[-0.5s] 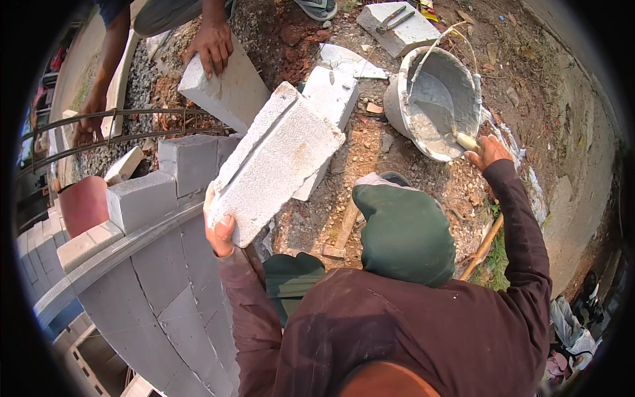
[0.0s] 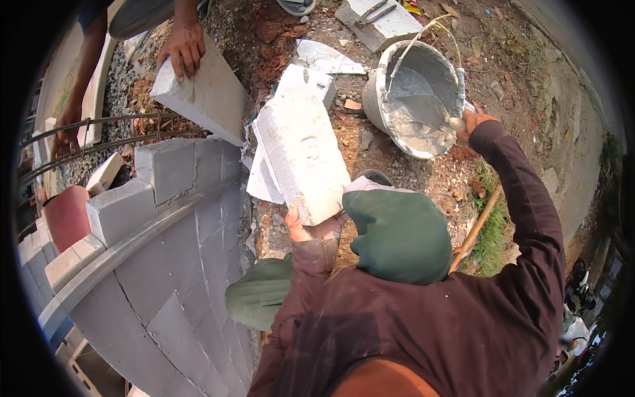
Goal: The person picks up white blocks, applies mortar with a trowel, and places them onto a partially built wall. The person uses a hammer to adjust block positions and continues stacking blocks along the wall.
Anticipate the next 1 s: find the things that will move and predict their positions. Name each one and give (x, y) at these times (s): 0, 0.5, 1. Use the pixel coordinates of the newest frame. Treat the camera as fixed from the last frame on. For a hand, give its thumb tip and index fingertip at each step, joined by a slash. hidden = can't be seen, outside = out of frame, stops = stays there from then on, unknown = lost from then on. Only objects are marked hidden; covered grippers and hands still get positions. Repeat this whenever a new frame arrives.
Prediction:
white concrete block: (301, 157) (305, 160) (328, 136)
mortar trowel: (437, 122) (421, 117) (437, 137)
left hand: (287, 207)/(316, 174) (290, 207)/(311, 180) (320, 182)/(332, 157)
right hand: (461, 132)/(468, 120) (437, 141)/(443, 130) (462, 171)/(458, 170)

